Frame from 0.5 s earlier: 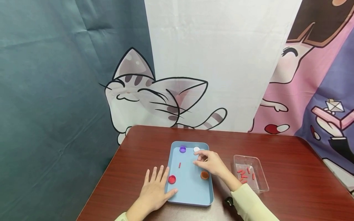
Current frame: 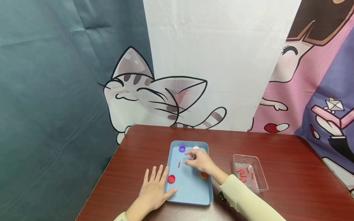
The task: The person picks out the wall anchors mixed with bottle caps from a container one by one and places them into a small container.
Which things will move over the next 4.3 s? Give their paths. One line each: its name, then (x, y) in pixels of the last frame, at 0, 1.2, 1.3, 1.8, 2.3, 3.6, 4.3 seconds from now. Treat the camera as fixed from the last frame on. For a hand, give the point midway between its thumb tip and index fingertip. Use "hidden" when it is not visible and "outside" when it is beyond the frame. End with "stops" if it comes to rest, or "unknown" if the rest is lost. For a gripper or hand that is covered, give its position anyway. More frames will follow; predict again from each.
small red wall anchor: (179, 165) (179, 165) (179, 164) (179, 163) (184, 156) (233, 158) (242, 159)
right hand: (184, 160) (178, 167) (178, 167) (180, 167) (185, 159) (233, 161) (243, 162)

